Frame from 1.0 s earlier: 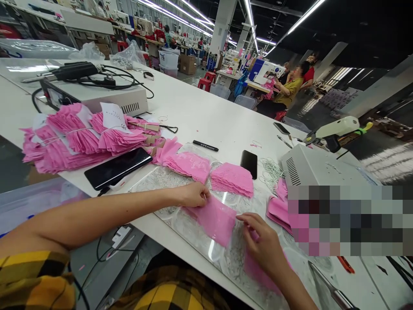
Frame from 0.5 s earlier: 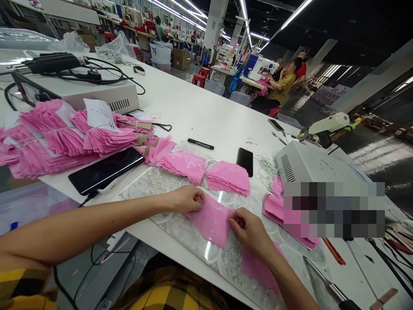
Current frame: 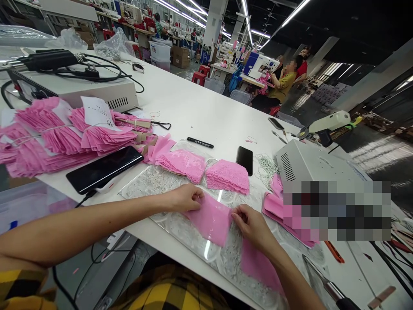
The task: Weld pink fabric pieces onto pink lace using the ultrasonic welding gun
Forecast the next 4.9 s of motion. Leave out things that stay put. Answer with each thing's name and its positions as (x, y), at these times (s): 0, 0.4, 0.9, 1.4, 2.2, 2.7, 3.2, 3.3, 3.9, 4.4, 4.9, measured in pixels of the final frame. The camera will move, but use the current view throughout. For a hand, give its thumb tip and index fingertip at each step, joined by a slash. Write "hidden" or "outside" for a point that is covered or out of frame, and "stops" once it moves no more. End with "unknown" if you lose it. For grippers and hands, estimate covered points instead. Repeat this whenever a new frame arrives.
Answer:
pink fabric piece: (211, 219) (210, 218) (211, 217) (210, 214) (221, 206) stops
black ultrasonic welding gun: (348, 305) (348, 305) (348, 305) (348, 305) (348, 305) (348, 305) outside outside outside outside outside
left hand: (198, 208)/(200, 207) (198, 209)/(200, 206) (196, 205)/(202, 201) (193, 202)/(202, 197) (202, 217)/(212, 213) (273, 274)/(287, 279) (273, 268)/(286, 261) (273, 266)/(285, 259) (273, 260)/(282, 257) stops
right hand: (233, 213)/(234, 220) (233, 215)/(235, 221) (232, 207)/(235, 214) (232, 210)/(230, 212) (279, 265)/(270, 263) outside outside outside outside outside outside

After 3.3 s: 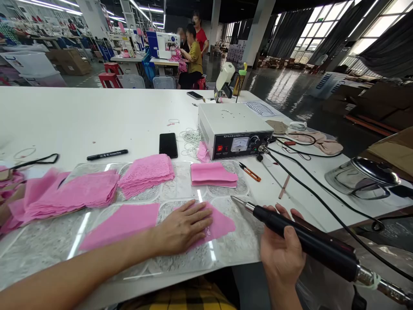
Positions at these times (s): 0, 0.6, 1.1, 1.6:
black ultrasonic welding gun: (306, 242) (320, 243) (314, 243) (307, 239)
right hand: (288, 223)/(293, 211) (305, 229)/(307, 218) (323, 251)/(315, 236) (313, 244)/(305, 231)

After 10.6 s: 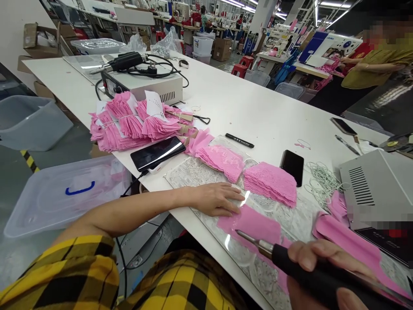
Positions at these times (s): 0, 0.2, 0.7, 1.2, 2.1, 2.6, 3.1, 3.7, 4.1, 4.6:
black ultrasonic welding gun: hidden (321, 268) (309, 257) (307, 256) (307, 246) (357, 255) outside outside outside outside
left hand: (232, 217)/(239, 215) (232, 218)/(239, 216) (232, 218)/(239, 215) (232, 216)/(240, 212) (209, 221)/(218, 222) (223, 227)/(234, 224) (245, 231)/(256, 226) (263, 255)/(276, 243) (262, 255)/(276, 244) (258, 256)/(271, 242)

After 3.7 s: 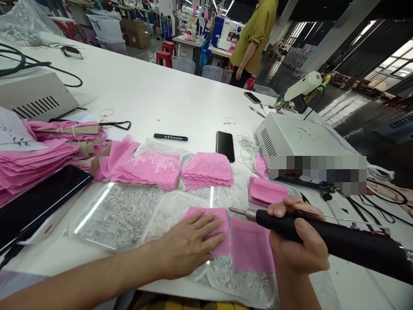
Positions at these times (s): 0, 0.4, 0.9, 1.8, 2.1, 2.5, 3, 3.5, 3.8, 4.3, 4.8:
black ultrasonic welding gun: (332, 240) (322, 237) (324, 235) (260, 222) (259, 222) (254, 226) (249, 230) (241, 233) (233, 244) (236, 243) (283, 227)
left hand: (216, 258)/(225, 236) (216, 258)/(226, 236) (212, 265)/(220, 239) (171, 273)/(179, 250) (171, 274)/(180, 250) (159, 283)/(171, 260) (156, 287)/(169, 264) (154, 288)/(166, 267) (153, 289)/(164, 269) (151, 286)/(164, 268) (160, 277)/(176, 254)
right hand: (297, 222)/(294, 210) (289, 219)/(287, 207) (288, 219)/(287, 210) (233, 206)/(234, 201) (233, 208)/(234, 205) (233, 216)/(230, 209) (233, 221)/(230, 214) (223, 225)/(222, 221) (218, 233)/(215, 224) (216, 233)/(214, 226) (254, 212)/(254, 206)

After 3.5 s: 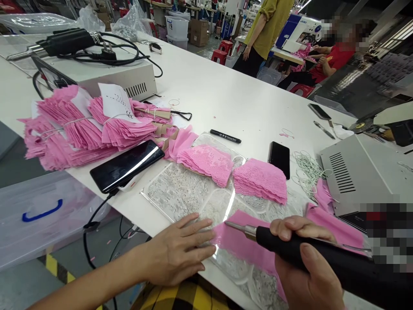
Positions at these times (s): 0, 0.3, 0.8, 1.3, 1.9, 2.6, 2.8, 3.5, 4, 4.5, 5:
black ultrasonic welding gun: (336, 263) (327, 269) (334, 271) (399, 282) outside outside outside outside outside outside outside
left hand: (204, 265)/(215, 252) (203, 265)/(216, 254) (200, 262)/(215, 252) (205, 258)/(225, 245) (204, 254)/(224, 244) (202, 249)/(225, 244) (203, 249)/(227, 243) (204, 250)/(226, 242) (206, 249)/(227, 243) (205, 249)/(227, 242) (205, 245)/(226, 237)
right hand: (304, 243)/(301, 237) (302, 249)/(295, 238) (301, 248)/(295, 240) (342, 244)/(344, 238) (364, 246)/(364, 242) (384, 257)/(385, 252) (399, 269)/(400, 262) (408, 287)/(404, 274) (408, 287)/(403, 277) outside/(411, 294) outside

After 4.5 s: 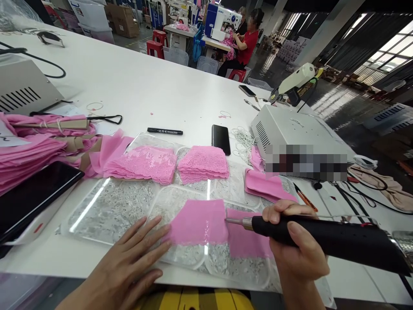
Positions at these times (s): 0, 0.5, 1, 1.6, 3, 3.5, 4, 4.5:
black ultrasonic welding gun: (328, 238) (358, 246) (354, 243) (392, 268) (329, 226) (337, 226) (368, 241) (391, 251)
left hand: (155, 261)/(174, 242) (155, 256)/(173, 238) (230, 239)/(240, 230) (235, 239)/(242, 227) (236, 248)/(240, 229) (235, 244)/(241, 228) (234, 241)/(242, 228) (227, 238)/(241, 226)
right hand: (293, 224)/(288, 217) (322, 230)/(316, 220) (316, 223)/(315, 215) (354, 244)/(352, 233) (295, 211)/(293, 201) (304, 209)/(304, 204) (337, 226)/(334, 216) (353, 231)/(350, 222)

